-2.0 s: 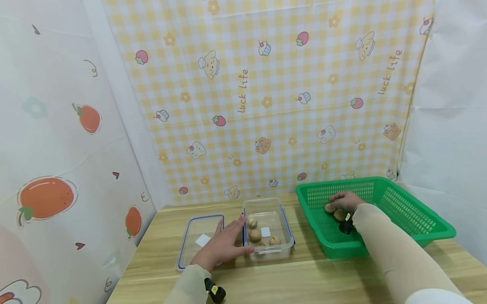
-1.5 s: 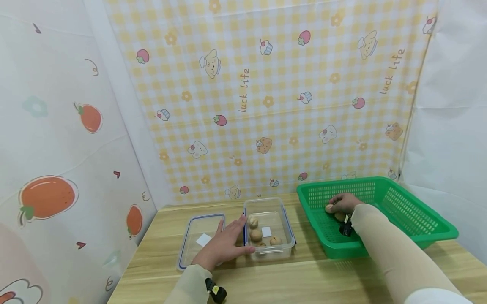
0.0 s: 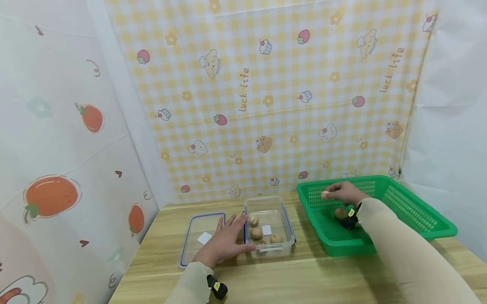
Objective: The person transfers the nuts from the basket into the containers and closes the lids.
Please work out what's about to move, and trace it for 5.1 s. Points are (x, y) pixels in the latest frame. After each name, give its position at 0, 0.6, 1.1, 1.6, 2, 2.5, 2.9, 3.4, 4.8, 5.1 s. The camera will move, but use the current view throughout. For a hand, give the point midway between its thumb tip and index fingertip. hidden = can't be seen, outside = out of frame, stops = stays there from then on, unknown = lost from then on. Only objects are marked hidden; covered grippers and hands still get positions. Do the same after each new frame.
light brown walnut: (325, 195) (313, 188) (302, 191) (288, 196) (280, 201) (272, 208) (267, 215) (270, 227) stops
right hand: (322, 195) (311, 187) (300, 190) (285, 195) (276, 200) (268, 209) (263, 215) (266, 211) (342, 200) (347, 206)

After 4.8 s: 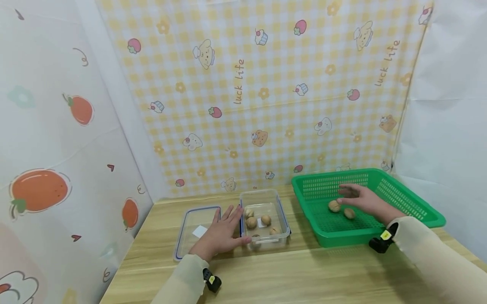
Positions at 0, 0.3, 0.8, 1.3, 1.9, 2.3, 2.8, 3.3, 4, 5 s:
light brown walnut: (349, 213) (349, 213) (349, 213) (348, 218) (346, 218) (345, 219) (341, 208) (330, 201) (308, 196) (273, 195)
right hand: (337, 193) (341, 199) (344, 205) (344, 214) (344, 213) (343, 213) (340, 202) (330, 195) (307, 190) (272, 189)

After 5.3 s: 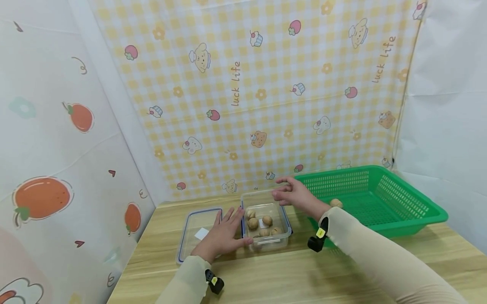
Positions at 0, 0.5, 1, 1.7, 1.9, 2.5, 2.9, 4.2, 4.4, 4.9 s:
light brown walnut: (336, 203) (336, 203) (336, 203) (336, 203) (336, 203) (334, 204) (332, 199) (300, 185) (294, 185) (279, 190)
right hand: (272, 187) (296, 174) (317, 172) (332, 184) (332, 187) (332, 199) (330, 195) (300, 180) (293, 180) (278, 185)

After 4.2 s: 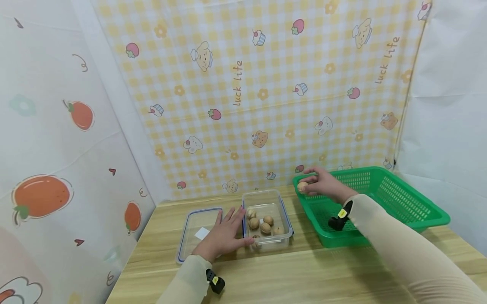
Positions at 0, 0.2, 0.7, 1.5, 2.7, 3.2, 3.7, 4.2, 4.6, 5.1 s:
light brown walnut: (303, 187) (296, 187) (282, 192) (252, 205) stops
right hand: (301, 181) (294, 181) (279, 186) (270, 192) (273, 218) (266, 212) (231, 199) (212, 207) (215, 221) (217, 222)

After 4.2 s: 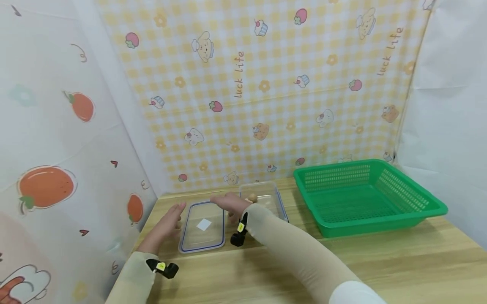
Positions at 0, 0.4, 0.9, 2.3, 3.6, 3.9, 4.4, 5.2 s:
clear lid with blue rim: (203, 225) (202, 225) (199, 223) (240, 195) (259, 188) (258, 187) (257, 184) (257, 177)
left hand: (177, 205) (180, 213) (176, 212) (214, 189) (230, 178) (230, 177) (230, 175) (230, 171)
right hand: (214, 200) (216, 213) (218, 214) (257, 181) (276, 173) (278, 173) (276, 172) (278, 165)

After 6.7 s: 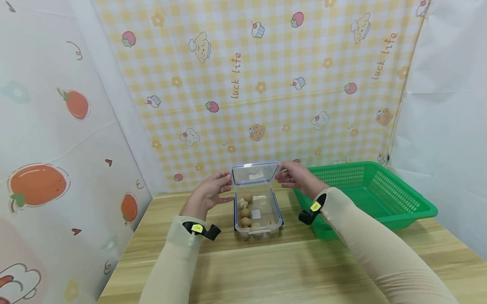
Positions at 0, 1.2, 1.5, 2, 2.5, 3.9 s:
clear lid with blue rim: (255, 173) (255, 178) (254, 179) (254, 183) (255, 188) (256, 202)
left hand: (227, 176) (230, 183) (230, 185) (232, 191) (234, 199) (236, 216)
right hand: (276, 170) (274, 175) (271, 177) (272, 187) (271, 193) (272, 210)

